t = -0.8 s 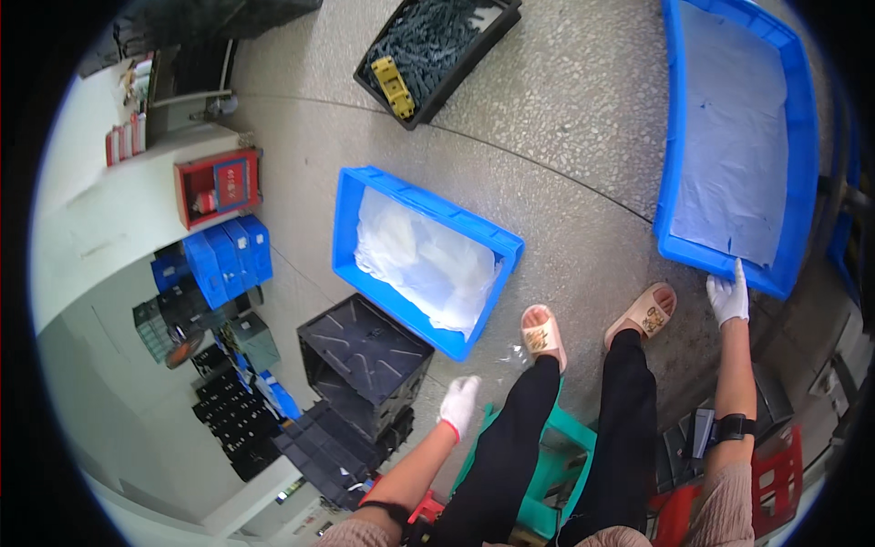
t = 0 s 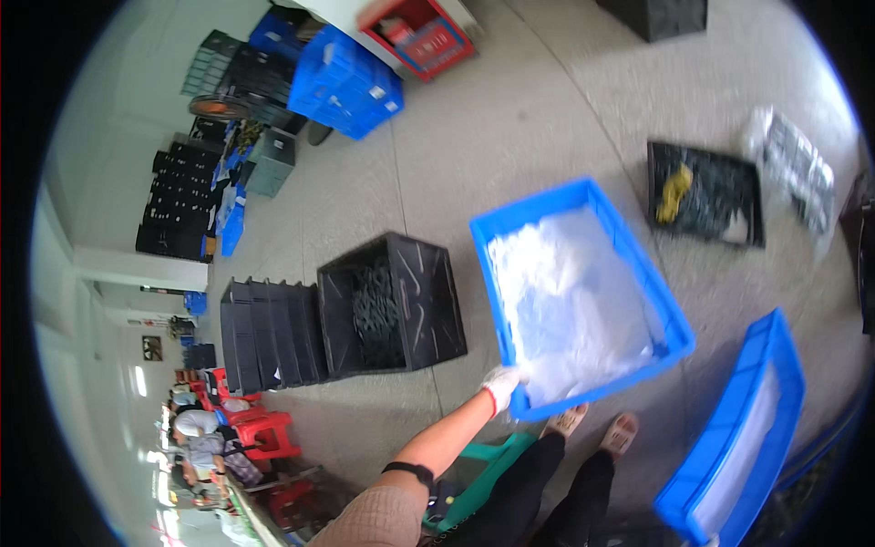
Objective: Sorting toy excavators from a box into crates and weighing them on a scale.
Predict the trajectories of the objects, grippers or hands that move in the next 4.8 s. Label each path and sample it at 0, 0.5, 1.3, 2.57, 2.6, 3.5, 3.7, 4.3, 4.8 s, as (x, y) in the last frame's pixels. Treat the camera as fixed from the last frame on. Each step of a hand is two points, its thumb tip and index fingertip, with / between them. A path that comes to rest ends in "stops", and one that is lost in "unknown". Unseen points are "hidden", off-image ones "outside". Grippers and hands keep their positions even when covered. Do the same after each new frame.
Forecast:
blue crate with crumpled white liner: (577, 301) (467, 204) (273, 91) (318, 55) (317, 55) (276, 59) (276, 59) hidden hidden
blue crate with flat white liner: (738, 438) (794, 323) (655, 138) (386, 75) (380, 75) (318, 70) (305, 70) (298, 76) (292, 86)
left hand: (526, 377)/(526, 376) (389, 389)/(411, 384) (251, 159)/(256, 166) (295, 104)/(299, 102) (295, 104)/(300, 103) (281, 105)/(300, 111) (270, 87)/(284, 93) (299, 106)/(305, 109) (302, 108)/(309, 110)
right hand: (712, 533)/(707, 527) (747, 541)/(745, 540) (748, 244)/(742, 251) (319, 156)/(316, 168) (311, 159)/(312, 165) (261, 154)/(273, 145) (238, 154)/(252, 142) (253, 133)/(264, 128) (251, 129)/(261, 126)

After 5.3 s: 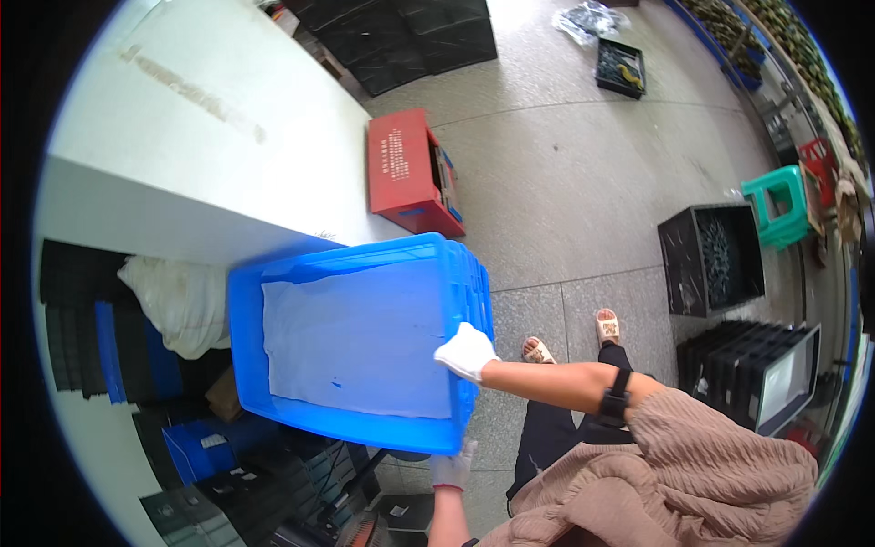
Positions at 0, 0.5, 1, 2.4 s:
blue crate with flat white liner: (355, 342) (355, 333) (370, 285) hidden
left hand: (439, 437)/(447, 429) (440, 436)/(450, 437) (506, 333)/(506, 335) (628, 39)/(623, 43)
right hand: (443, 349)/(460, 339) (431, 346)/(456, 334) (600, 251)/(601, 255) (721, 132)/(718, 141)

